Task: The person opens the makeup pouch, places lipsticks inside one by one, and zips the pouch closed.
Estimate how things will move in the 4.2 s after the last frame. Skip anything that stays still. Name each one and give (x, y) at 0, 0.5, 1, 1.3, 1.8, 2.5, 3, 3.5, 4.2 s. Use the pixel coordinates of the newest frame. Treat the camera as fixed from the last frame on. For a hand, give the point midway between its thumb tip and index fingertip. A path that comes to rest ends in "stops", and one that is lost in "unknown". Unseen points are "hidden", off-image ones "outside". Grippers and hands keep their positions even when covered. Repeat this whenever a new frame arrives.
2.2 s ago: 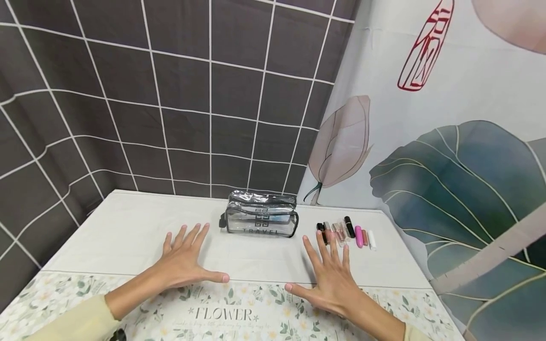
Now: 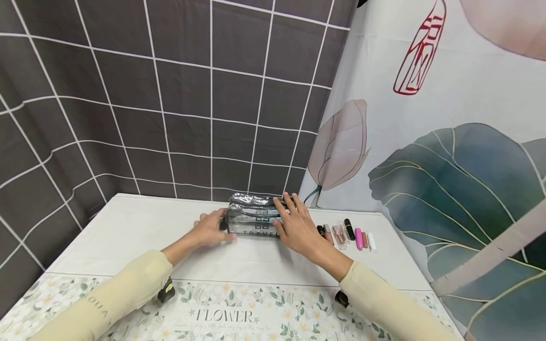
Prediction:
clear travel makeup pouch with black trim: (258, 217) (258, 216) (258, 214) (259, 211) (259, 208) (261, 205) (262, 205) (267, 207) (268, 210)
left hand: (234, 223) (234, 224) (234, 220) (234, 213) (236, 203) (240, 192) (248, 189) (251, 188) (253, 187)
right hand: (277, 210) (278, 207) (278, 209) (280, 206) (283, 205) (284, 205) (279, 199) (269, 178) (255, 181)

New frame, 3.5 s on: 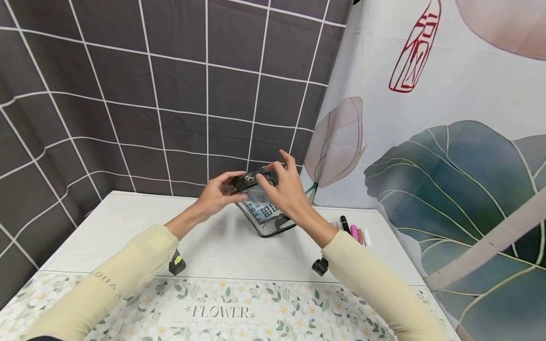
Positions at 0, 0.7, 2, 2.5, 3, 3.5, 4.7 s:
right hand: (265, 175) (251, 179) (258, 178) (264, 176) (272, 174) (280, 172) (285, 175)

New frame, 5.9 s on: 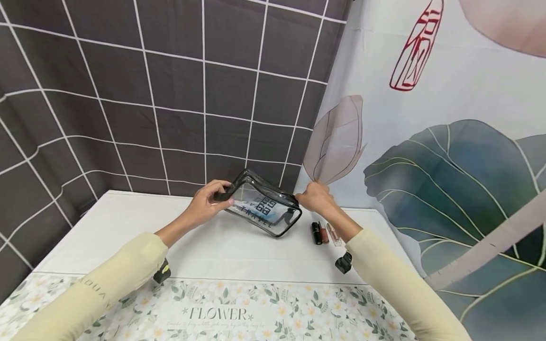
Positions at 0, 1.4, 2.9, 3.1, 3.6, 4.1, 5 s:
left hand: (231, 201) (229, 223) (235, 220) (234, 211) (241, 196) (245, 200) (245, 201)
right hand: (307, 200) (309, 210) (307, 216) (310, 216) (318, 217) (335, 220) (365, 230)

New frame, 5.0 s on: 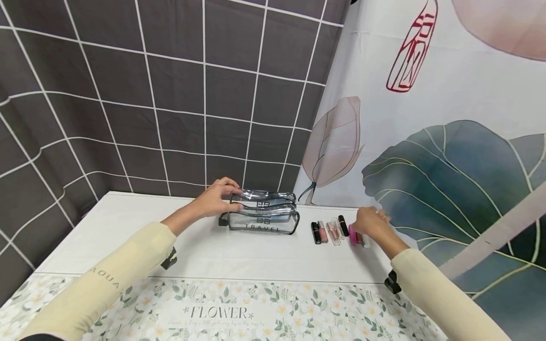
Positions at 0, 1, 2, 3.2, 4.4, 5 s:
white lip balm tube: (366, 242) (366, 244) (331, 201) (283, 191) (265, 200) (260, 204)
right hand: (363, 229) (368, 237) (342, 213) (295, 199) (276, 205) (271, 207)

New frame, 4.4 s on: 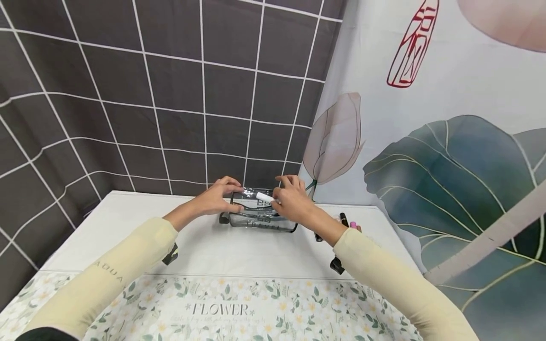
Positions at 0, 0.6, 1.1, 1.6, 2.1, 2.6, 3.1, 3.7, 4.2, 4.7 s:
white lip balm tube: (265, 198) (260, 202) (261, 226) stops
right hand: (276, 203) (271, 205) (270, 206) (276, 202) (282, 202) (290, 202) (300, 203) (312, 207) (324, 213) (332, 216)

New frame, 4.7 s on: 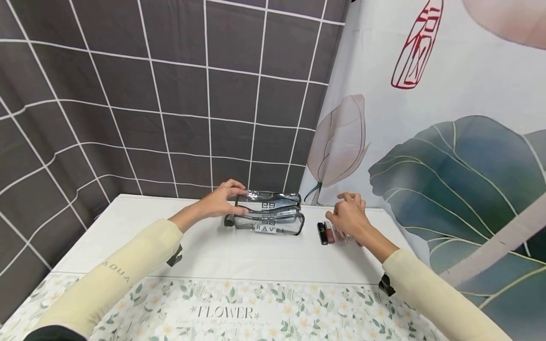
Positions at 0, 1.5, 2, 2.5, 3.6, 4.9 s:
slim rose-brown lipstick tube: hidden hidden hidden (366, 238) (368, 231) (334, 202)
right hand: (336, 218) (360, 229) (367, 232) (374, 236) (376, 231) (341, 208)

